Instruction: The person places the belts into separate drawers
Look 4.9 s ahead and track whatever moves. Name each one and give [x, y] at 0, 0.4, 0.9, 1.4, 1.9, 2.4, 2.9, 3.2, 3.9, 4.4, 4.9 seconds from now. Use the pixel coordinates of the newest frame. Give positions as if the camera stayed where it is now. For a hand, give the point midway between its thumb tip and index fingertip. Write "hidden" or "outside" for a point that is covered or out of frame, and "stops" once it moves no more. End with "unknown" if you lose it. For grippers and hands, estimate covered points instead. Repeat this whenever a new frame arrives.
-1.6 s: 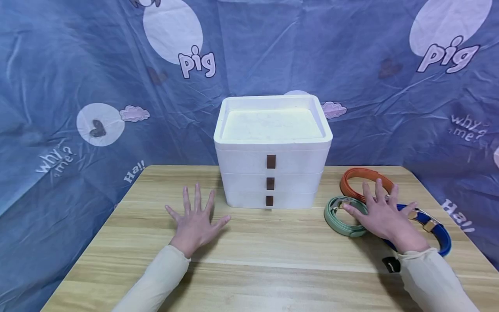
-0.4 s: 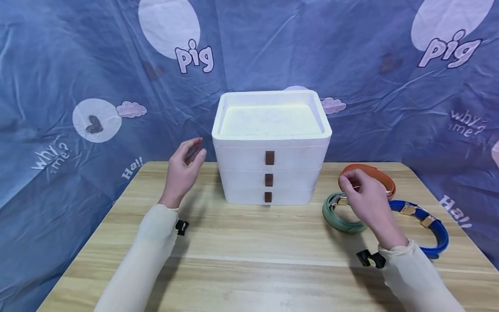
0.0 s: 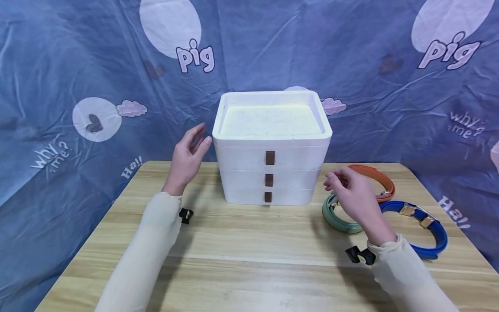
left hand: [210, 130] [217, 123] [223, 121] stops
right hand: [333, 176] [315, 175] [299, 172] [284, 171] [277, 167] [274, 166] [273, 165] [273, 165] [275, 167] [276, 170] [276, 172]

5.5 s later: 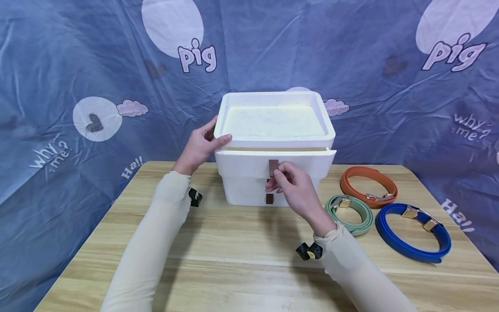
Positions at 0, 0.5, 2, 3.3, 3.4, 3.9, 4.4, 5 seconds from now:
right hand: [279, 176] [279, 177] [279, 182] [281, 185] stops

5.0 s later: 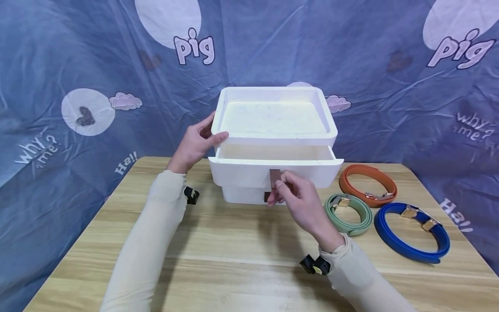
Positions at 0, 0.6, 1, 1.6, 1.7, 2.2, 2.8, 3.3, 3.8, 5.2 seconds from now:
right hand: [282, 189] [282, 190] [282, 191] [284, 194] [283, 195] [283, 195] [285, 196] [284, 198] [284, 199] [281, 202]

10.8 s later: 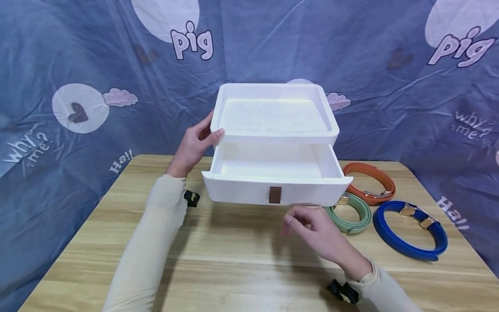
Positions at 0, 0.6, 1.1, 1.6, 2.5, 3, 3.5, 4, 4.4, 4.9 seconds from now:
coiled green belt: [347, 212] [347, 212] [347, 212] [344, 211] [345, 211] [346, 210] [364, 199] [377, 183] [385, 175] [392, 164]
right hand: [290, 225] [317, 235] [345, 224] [345, 225] [347, 230] [355, 224] [372, 214] [392, 202] [399, 194] [406, 182]

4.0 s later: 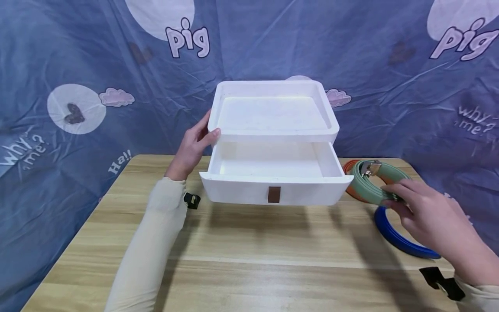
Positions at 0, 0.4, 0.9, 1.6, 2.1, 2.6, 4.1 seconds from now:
coiled green belt: [377, 183] [385, 174] [392, 163] [379, 149] [366, 150] [350, 153] [318, 159]
right hand: [393, 201] [401, 192] [408, 180] [397, 163] [387, 167] [375, 171] [336, 169]

